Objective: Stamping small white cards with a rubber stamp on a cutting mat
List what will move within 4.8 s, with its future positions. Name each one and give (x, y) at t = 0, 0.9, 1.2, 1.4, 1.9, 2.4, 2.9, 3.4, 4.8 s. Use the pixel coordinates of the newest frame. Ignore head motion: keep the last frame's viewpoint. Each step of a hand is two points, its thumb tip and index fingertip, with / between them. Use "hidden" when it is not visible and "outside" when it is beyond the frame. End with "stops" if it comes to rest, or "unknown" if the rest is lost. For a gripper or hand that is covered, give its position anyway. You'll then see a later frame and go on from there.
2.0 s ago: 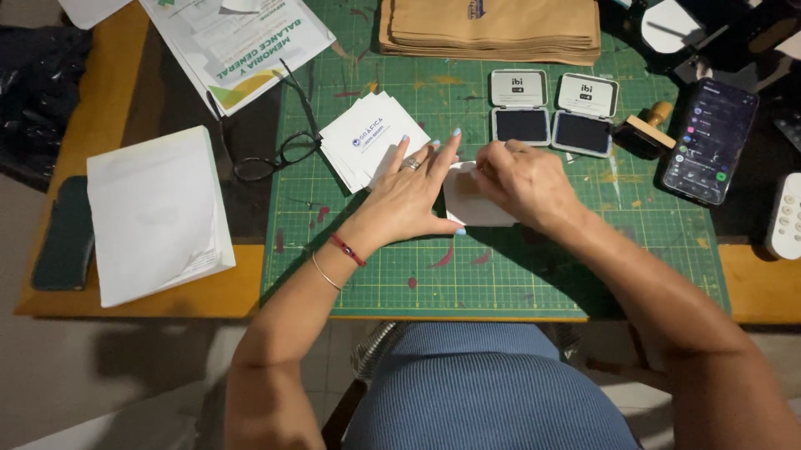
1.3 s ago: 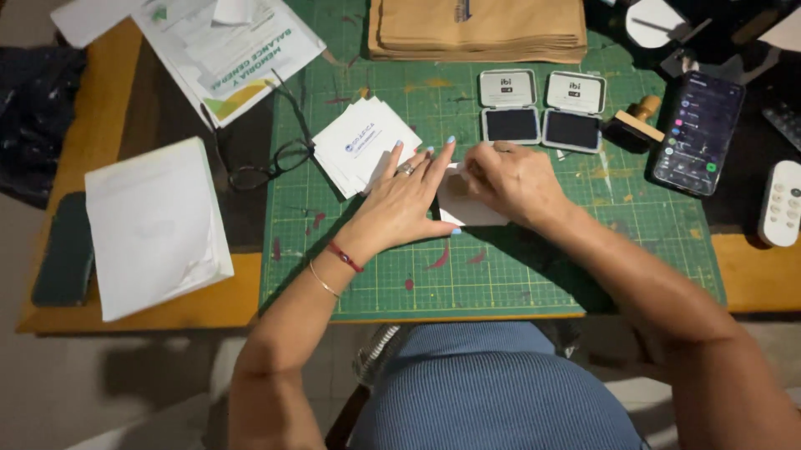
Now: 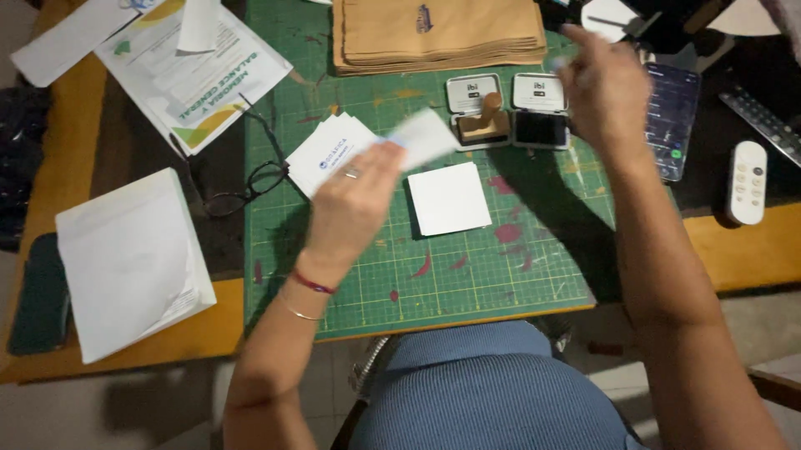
wooden rubber stamp: (484, 120) (483, 126) (480, 119) (478, 122) (442, 195) (439, 199) (515, 125) (538, 121) (535, 124)
small white card: (419, 139) (345, 154) (345, 154) (345, 154) (345, 154) (345, 154) (345, 154) (345, 154) hidden
small white card: (448, 198) (448, 198) (448, 198) (448, 198) (448, 198) (448, 198) (448, 198) (453, 195) (337, 156)
left hand: (389, 170)/(400, 149) (434, 216)/(428, 164) (441, 242)/(431, 168) (438, 243)/(431, 169) (431, 244)/(418, 152) (433, 241)/(423, 154) (434, 240)/(425, 158) (441, 232)/(453, 190) (434, 221)/(419, 161)
right hand: (564, 65)/(569, 27) (474, 114)/(477, 69) (478, 111)/(486, 92) (478, 114)/(480, 92) (443, 187)/(448, 173) (441, 197)/(451, 186) (520, 112)/(537, 98) (545, 104)/(556, 99) (543, 107)/(555, 100)

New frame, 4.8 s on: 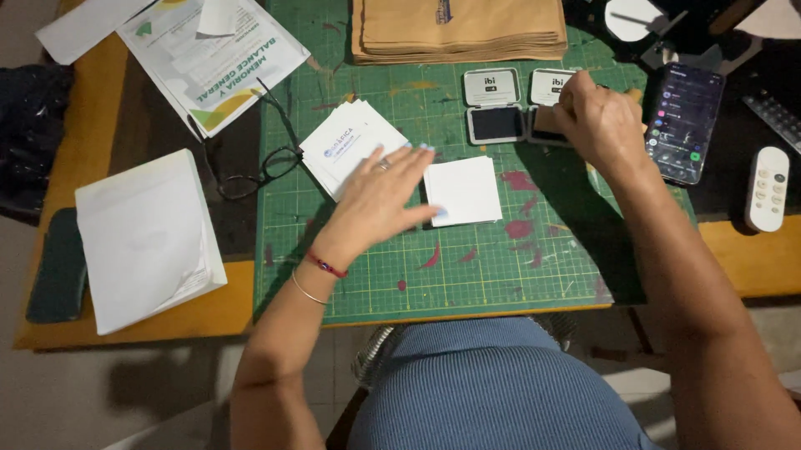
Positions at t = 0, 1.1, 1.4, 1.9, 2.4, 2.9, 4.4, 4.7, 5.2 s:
wooden rubber stamp: (553, 119) (454, 188) (466, 174) (551, 110) (549, 117) (549, 116) (456, 184) (462, 180) (530, 119)
small white card: (463, 191) (463, 191) (463, 191) (462, 190) (465, 182) (358, 137) (339, 138) stops
left hand: (446, 212)/(434, 152) (445, 230)/(436, 141) (443, 230)/(436, 142) (453, 231)/(468, 174) (457, 207)/(465, 189) (345, 156)/(348, 134) (444, 229)/(437, 141) (450, 225)/(444, 143) (448, 227)/(457, 178)
right hand: (562, 103)/(574, 97) (450, 189)/(466, 178) (471, 174)/(479, 152) (558, 99)/(574, 87) (558, 104)/(567, 91) (558, 108)/(569, 92) (455, 183)/(470, 173) (462, 181)/(474, 165) (537, 112)/(551, 93)

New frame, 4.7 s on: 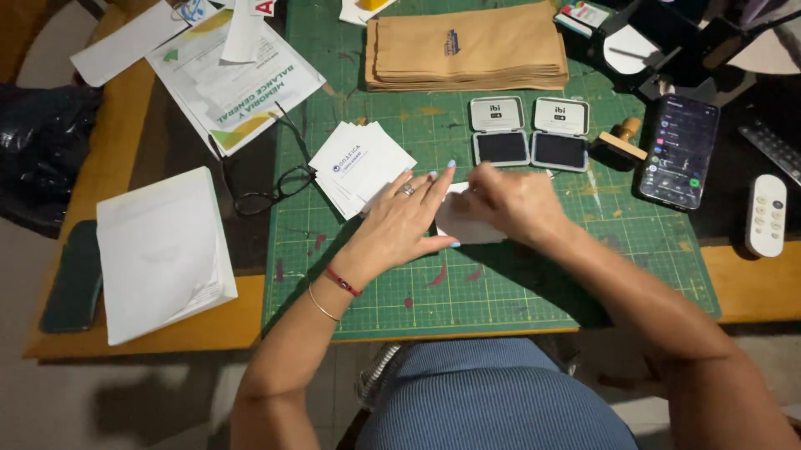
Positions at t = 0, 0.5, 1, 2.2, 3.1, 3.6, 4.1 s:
wooden rubber stamp: (469, 201) (534, 145) (556, 123) (480, 196) (464, 203) (558, 135) (557, 143)
small white card: (469, 217) (469, 214) (429, 150) (370, 164) stops
left hand: (457, 244)/(453, 166) (455, 247)/(464, 200) (395, 170)/(405, 151) (449, 252)/(443, 165) (449, 250)/(444, 168) (456, 248)/(473, 197) (455, 231)/(464, 218)
right hand: (470, 203)/(482, 187) (541, 139)/(554, 121) (571, 115)/(587, 104) (486, 187)/(488, 174) (466, 199)/(472, 183) (571, 122)/(584, 113) (563, 131)/(575, 121)

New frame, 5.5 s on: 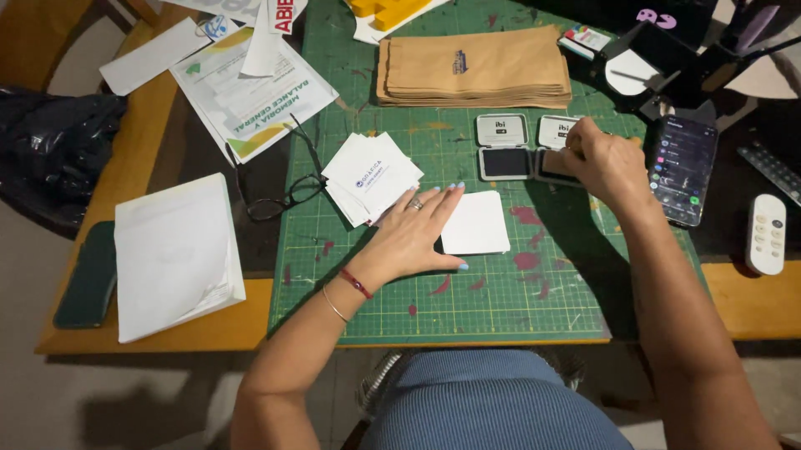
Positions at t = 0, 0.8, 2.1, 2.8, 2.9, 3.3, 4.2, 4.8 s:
wooden rubber stamp: (561, 161) (541, 159) (540, 163) (569, 153) stops
left hand: (465, 268)/(461, 186) (462, 260)/(451, 176) (455, 258)/(448, 176) stops
right hand: (563, 158)/(576, 143) (552, 143)/(563, 137) (545, 160)/(556, 139) (661, 139)/(678, 111) (715, 173)/(722, 130) (719, 223)/(734, 170) (717, 220)/(738, 167) (730, 208)/(747, 157)

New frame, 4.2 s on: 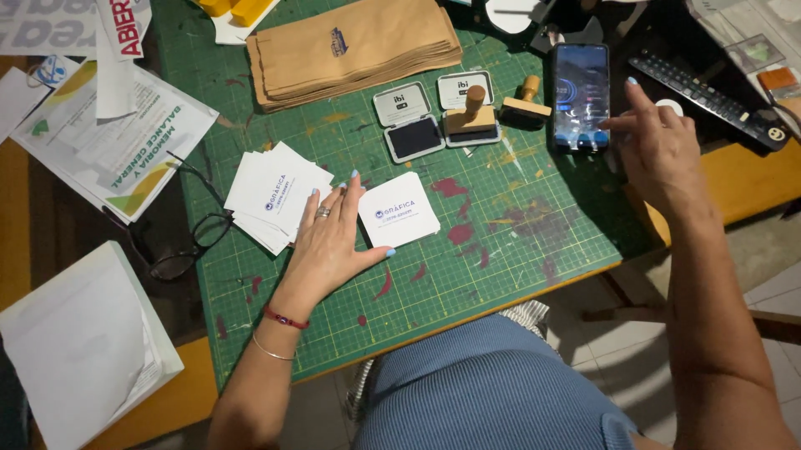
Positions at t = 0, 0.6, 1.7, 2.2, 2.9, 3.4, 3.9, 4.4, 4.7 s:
right hand: (626, 142)/(630, 86) (635, 127)/(636, 74) (650, 93)/(652, 27) (504, 123)/(494, 92) (469, 107)/(477, 92) (468, 110)/(477, 100) (467, 109)/(480, 101) (467, 100)/(477, 95) (467, 101)/(476, 97)

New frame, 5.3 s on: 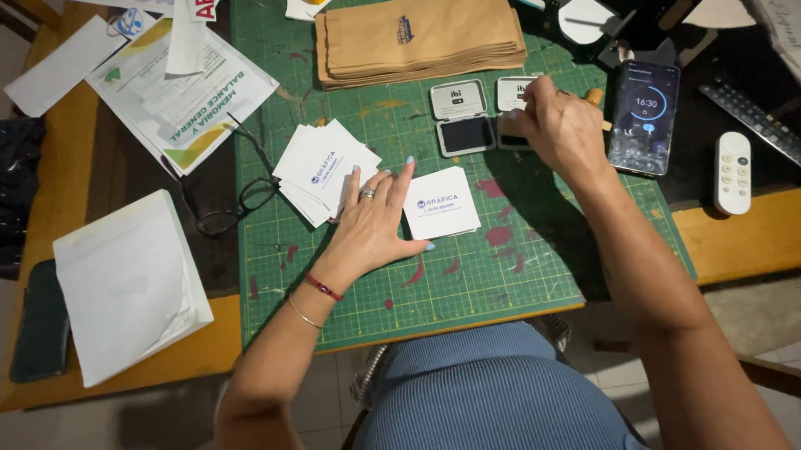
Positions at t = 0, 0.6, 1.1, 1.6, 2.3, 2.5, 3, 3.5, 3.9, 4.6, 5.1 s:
wooden rubber stamp: (517, 124) (516, 125) (517, 121) (519, 124) (519, 123) (519, 125) (489, 139) (472, 157) (480, 148) (487, 143) (486, 144)
left hand: (430, 247)/(409, 163) (431, 244)/(406, 160) (424, 228)/(402, 158) (424, 221)/(403, 158) (425, 224)/(403, 157) (424, 223)/(403, 158) (429, 254)/(406, 159) (441, 248)/(434, 186) (443, 233)/(443, 204) (443, 243)/(437, 224) (444, 250)/(442, 217)
right hand: (517, 111)/(537, 98) (524, 110)/(536, 99) (528, 107)/(540, 97) (523, 115)/(538, 87) (525, 107)/(539, 101) (526, 109)/(539, 103) (505, 117)/(511, 111) (472, 147)/(482, 133) (482, 135)/(492, 122) (491, 127)/(502, 117) (489, 129)/(502, 120)

